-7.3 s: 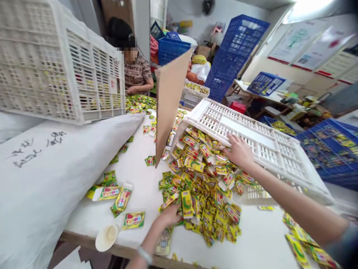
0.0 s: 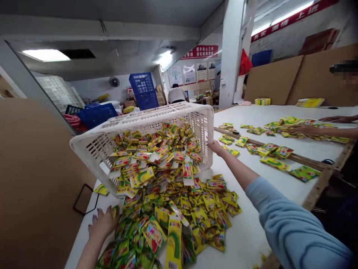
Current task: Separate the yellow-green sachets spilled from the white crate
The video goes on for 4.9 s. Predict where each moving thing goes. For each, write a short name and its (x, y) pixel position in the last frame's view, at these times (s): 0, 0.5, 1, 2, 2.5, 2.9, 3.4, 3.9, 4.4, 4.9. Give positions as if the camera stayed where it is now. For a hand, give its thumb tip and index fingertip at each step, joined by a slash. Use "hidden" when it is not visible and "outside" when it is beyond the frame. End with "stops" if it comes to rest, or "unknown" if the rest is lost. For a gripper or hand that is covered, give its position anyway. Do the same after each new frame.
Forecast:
heap of green sachets: (134, 232) (119, 266) stops
bunch of yellow and green sachets: hidden hidden hidden outside (244, 263) (238, 262) outside hidden hidden hidden
left hand: (117, 212)/(110, 208) outside outside/(145, 261) outside outside unknown
right hand: (204, 140)/(205, 138) (233, 236)/(220, 220) (245, 228)/(234, 218) outside (249, 265)/(234, 249) (241, 268)/(231, 253) outside outside (246, 234)/(232, 216) (237, 249)/(233, 239)

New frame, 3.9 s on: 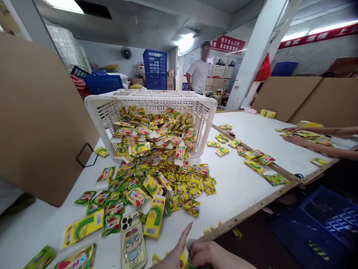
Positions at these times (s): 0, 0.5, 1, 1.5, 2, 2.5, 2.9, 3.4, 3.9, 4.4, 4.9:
small yellow printed carton: (155, 216) (155, 216) (155, 216) (155, 216) (155, 216) (163, 231) (173, 249) (191, 260) (265, 147) (282, 140) (282, 140)
bunch of yellow and green sachets: hidden hidden (200, 207) (145, 245) (178, 247) (183, 203) (180, 248) hidden hidden hidden hidden
left hand: outside/(192, 223) (124, 226)/(128, 221) (113, 225)/(106, 218) (137, 236)/(141, 230) (167, 233)/(167, 221) unknown
right hand: outside (213, 203)/(207, 190) (203, 207)/(202, 203) (155, 242)/(156, 243) (183, 242)/(178, 238) (188, 207)/(185, 202) (195, 241)/(177, 249) (212, 267)/outside (270, 157)/(266, 152) (193, 208)/(188, 206) (190, 225)/(182, 222)

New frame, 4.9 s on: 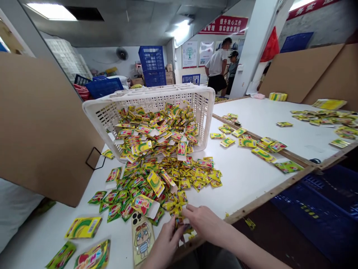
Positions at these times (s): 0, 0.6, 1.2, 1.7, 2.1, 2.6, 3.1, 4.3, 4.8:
small yellow printed carton: (156, 183) (156, 183) (156, 183) (156, 183) (156, 183) (156, 183) (156, 183) (175, 197) (185, 231)
small yellow printed carton: (168, 179) (175, 195) (184, 218) (196, 239) (259, 150) hidden hidden hidden hidden
bunch of yellow and green sachets: (182, 220) (207, 204) (190, 206) hidden hidden hidden hidden hidden hidden
bunch of yellow and green sachets: hidden hidden hidden hidden hidden (184, 210) (181, 205) (199, 186) (194, 213)
left hand: (183, 222)/(186, 224) (168, 184)/(172, 177) (198, 230)/(179, 191) (210, 267)/(189, 209) (154, 200)/(157, 197) (165, 200)/(164, 196) (170, 194)/(173, 200) (181, 206)/(185, 200) (199, 251)/(197, 236)
right hand: (194, 218)/(186, 216) (213, 205)/(208, 205) (197, 211)/(187, 211) (211, 242)/(202, 253) (260, 158)/(257, 150) (192, 214)/(188, 208) (190, 197)/(193, 194) (198, 188)/(200, 181) (204, 213)/(189, 216)

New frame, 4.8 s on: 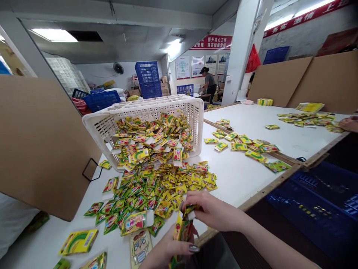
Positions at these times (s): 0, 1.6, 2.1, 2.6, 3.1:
bunch of yellow and green sachets: hidden (162, 206) (164, 205) (181, 210) (184, 203)
right hand: (196, 212)/(182, 215) (172, 211)/(162, 210) (173, 203)/(169, 203) (188, 215)/(179, 212) (184, 205)/(183, 199)

